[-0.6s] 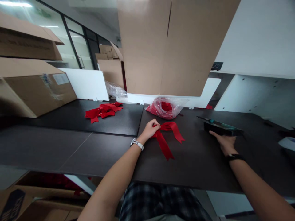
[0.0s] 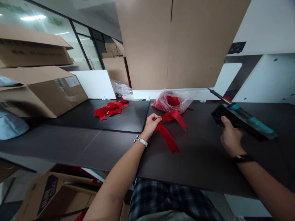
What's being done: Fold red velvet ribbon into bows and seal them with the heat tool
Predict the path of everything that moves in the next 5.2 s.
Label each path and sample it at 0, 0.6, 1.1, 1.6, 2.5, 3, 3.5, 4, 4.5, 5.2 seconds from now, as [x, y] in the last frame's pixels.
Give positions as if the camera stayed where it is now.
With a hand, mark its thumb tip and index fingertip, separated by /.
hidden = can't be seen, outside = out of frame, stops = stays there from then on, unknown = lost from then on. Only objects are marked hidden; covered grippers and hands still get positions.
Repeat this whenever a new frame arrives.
red velvet ribbon bow: [162, 120] [157, 115] [158, 116] [159, 115] [158, 116] [158, 116] [160, 117] [151, 110] [186, 136] [188, 135]
teal heat tool on black stand: [242, 120] [207, 131] [206, 131] [205, 131] [206, 131] [205, 131] [213, 125] [221, 120] [256, 120] [254, 119]
left hand: [161, 118]/[159, 120] [156, 115]/[153, 116] [157, 114]/[154, 117] [158, 114]/[156, 116] [155, 114]/[154, 116] [157, 115]/[156, 116] [159, 117]/[159, 117] [152, 112]/[151, 112] [182, 140]/[182, 140] [184, 141]/[184, 140]
right hand: [222, 116]/[227, 114] [189, 133]/[191, 121] [188, 135]/[188, 123] stops

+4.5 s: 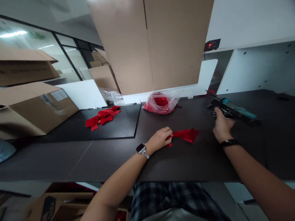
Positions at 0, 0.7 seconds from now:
right hand: [215, 108]/[225, 106] [210, 108]/[217, 108]

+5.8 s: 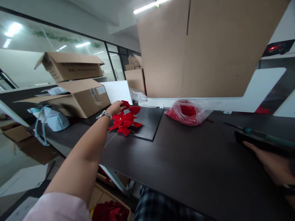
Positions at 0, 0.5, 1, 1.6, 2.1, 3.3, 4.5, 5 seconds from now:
red velvet bow with gold tie: [126, 107] [127, 109] [120, 109] [126, 101] hidden [178, 144] [184, 154] [185, 155]
left hand: [125, 106]/[125, 105] [118, 105]/[124, 99] [114, 99]/[118, 98] [117, 92]/[120, 91] unknown

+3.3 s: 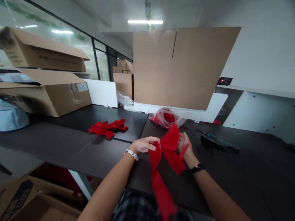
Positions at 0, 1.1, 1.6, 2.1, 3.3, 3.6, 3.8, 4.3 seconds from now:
red velvet bow with gold tie: [160, 146] [164, 155] [166, 156] [165, 155] [165, 151] stops
short red velvet strip: hidden hidden hidden hidden [173, 117] [169, 128] [173, 132] [169, 138]
left hand: [156, 150]/[161, 145] [166, 150]/[168, 148] [168, 152]/[171, 152] [168, 151]/[170, 151] [161, 142]/[164, 137] [164, 137]/[162, 132] [162, 136]/[160, 139] [158, 134]/[157, 130]
right hand: [183, 130]/[178, 136] [165, 119]/[166, 118] [164, 123]/[166, 123] [165, 126]/[167, 126] [174, 114]/[178, 115] [171, 125]/[173, 126] [175, 130]/[178, 131] [170, 136]/[172, 135]

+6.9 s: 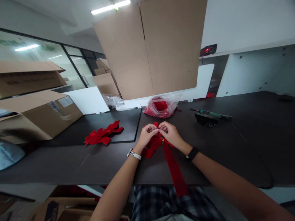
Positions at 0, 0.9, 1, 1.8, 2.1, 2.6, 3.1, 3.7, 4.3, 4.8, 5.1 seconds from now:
red velvet bow with gold tie: [162, 141] [162, 141] [162, 141] [162, 141] [162, 141] [161, 138] [162, 137] [162, 136] [161, 135] stops
left hand: [159, 130]/[156, 129] [163, 133]/[159, 132] [162, 132]/[159, 132] [161, 131]/[157, 133] [163, 137]/[158, 134] [159, 141]/[159, 136] [161, 139]/[159, 134] [163, 139]/[159, 132] [162, 138]/[158, 132] [162, 136]/[162, 130] [162, 135]/[163, 132]
right hand: [159, 130]/[159, 128] [160, 126]/[162, 126] [160, 125]/[162, 125] [159, 128]/[160, 127] [160, 128]/[163, 130] [160, 136]/[162, 136] [160, 133]/[160, 132] [160, 133]/[158, 131] [159, 129]/[160, 130] [161, 129]/[161, 127] [162, 126]/[162, 123]

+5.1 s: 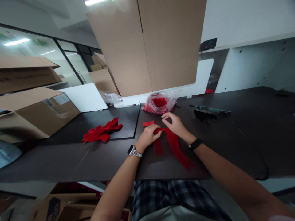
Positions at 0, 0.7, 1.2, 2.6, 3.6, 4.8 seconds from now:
left hand: [161, 131]/[162, 129] [157, 127]/[154, 129] [156, 125]/[152, 127] [157, 128]/[160, 127] [161, 129]/[158, 127] [161, 127]/[157, 129]
right hand: [161, 122]/[162, 120] [156, 131]/[157, 131] [157, 133]/[158, 128] [159, 122]/[160, 124] [160, 121]/[162, 122] [159, 124]/[162, 126]

